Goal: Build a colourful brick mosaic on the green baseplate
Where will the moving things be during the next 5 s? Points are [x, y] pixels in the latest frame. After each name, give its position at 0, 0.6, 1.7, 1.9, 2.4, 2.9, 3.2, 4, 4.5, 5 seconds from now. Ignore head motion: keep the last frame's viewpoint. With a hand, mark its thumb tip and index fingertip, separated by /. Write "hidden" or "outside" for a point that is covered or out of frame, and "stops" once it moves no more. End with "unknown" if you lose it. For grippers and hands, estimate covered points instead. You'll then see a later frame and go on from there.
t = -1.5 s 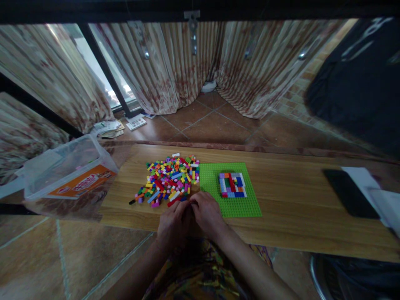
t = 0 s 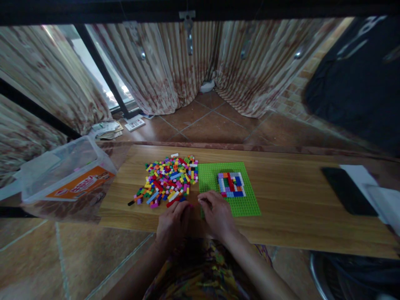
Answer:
small pale brick: [199, 200] [236, 185] [235, 184] [235, 184] [234, 185] [234, 185] hidden hidden hidden hidden
small pink brick: hidden hidden [190, 206] [191, 206] [189, 205] [207, 197] [226, 183] [235, 178] stops
left hand: [189, 209]/[191, 206] [189, 208]/[191, 207] [189, 209]/[191, 207] [189, 209]/[191, 207] [189, 207]/[190, 207] [205, 198]/[207, 198] [225, 184]/[228, 186] [235, 178]/[236, 183] [233, 178]/[229, 180] [232, 178]/[229, 181]
right hand: [203, 199]/[198, 201] [238, 186]/[234, 186] [237, 184]/[237, 183] [236, 184]/[238, 184] [265, 191]/[262, 189] [268, 194]/[263, 192] stops

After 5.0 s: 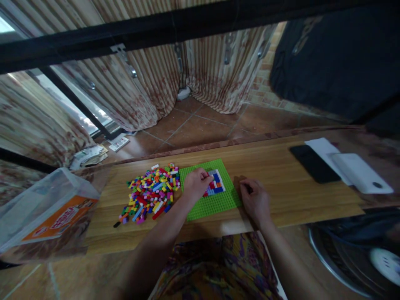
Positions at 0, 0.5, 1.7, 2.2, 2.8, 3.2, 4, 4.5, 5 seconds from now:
left hand: [210, 177]/[208, 181] [208, 195]/[210, 185] [212, 196]/[215, 184] [213, 196]/[216, 184] [188, 209]/[189, 197] [165, 194]/[170, 187] [200, 187]/[202, 187] [209, 184]/[206, 183] [206, 184]/[209, 185]
right hand: [243, 184]/[239, 185] [242, 185]/[240, 185] [218, 180]/[212, 171] [216, 181]/[210, 173] [217, 179]/[213, 174] stops

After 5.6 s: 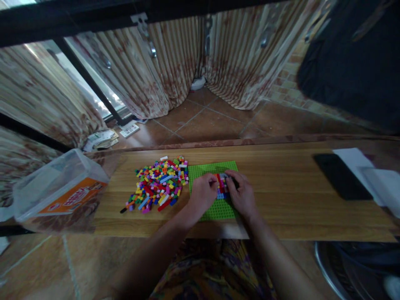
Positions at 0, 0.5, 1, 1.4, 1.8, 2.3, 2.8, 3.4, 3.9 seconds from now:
dark blue brick: [173, 202] [173, 202] [173, 202] [173, 202] [173, 202] [175, 202] [210, 185] [212, 179] [212, 177]
left hand: [215, 183]/[218, 185] [183, 196]/[186, 194] [160, 210]/[160, 207] [162, 207]/[164, 203] [161, 207]/[164, 202] [174, 203]/[176, 202] [210, 186]/[211, 185] [212, 180]/[212, 182] [212, 179]/[211, 180]
right hand: [229, 179]/[224, 173] [240, 176]/[233, 173] [238, 178]/[232, 175] [236, 179]/[230, 176] stops

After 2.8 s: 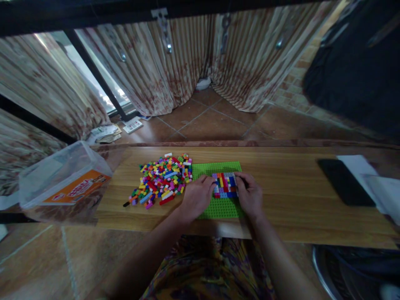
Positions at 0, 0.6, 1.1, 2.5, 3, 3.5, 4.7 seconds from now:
black brick: [126, 204] [126, 204] [126, 204] [130, 204] [184, 194] [216, 181] [218, 177]
left hand: [214, 185]/[215, 184] [216, 179]/[216, 180] [216, 178]/[214, 179] [127, 208]/[132, 205] [182, 196]/[186, 195] [214, 184]/[217, 183] [217, 178]/[216, 179]

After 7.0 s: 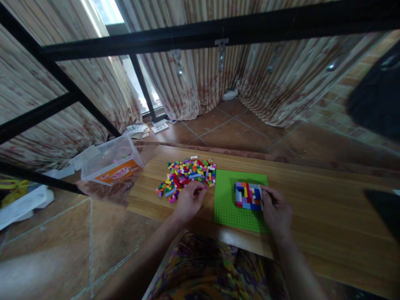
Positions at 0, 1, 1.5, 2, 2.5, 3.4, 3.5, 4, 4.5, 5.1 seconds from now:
small dark brick: hidden hidden [225, 182] [235, 193] [242, 189] [240, 186] [240, 186] [244, 187] stops
left hand: [205, 190]/[207, 191] [204, 173]/[206, 174] [225, 185]/[224, 183] [232, 194]/[236, 193] [238, 193]/[244, 192] [238, 191]/[240, 189] [239, 188]/[240, 188] [242, 189]/[241, 190] [242, 189]/[242, 192] [246, 189]/[242, 191]

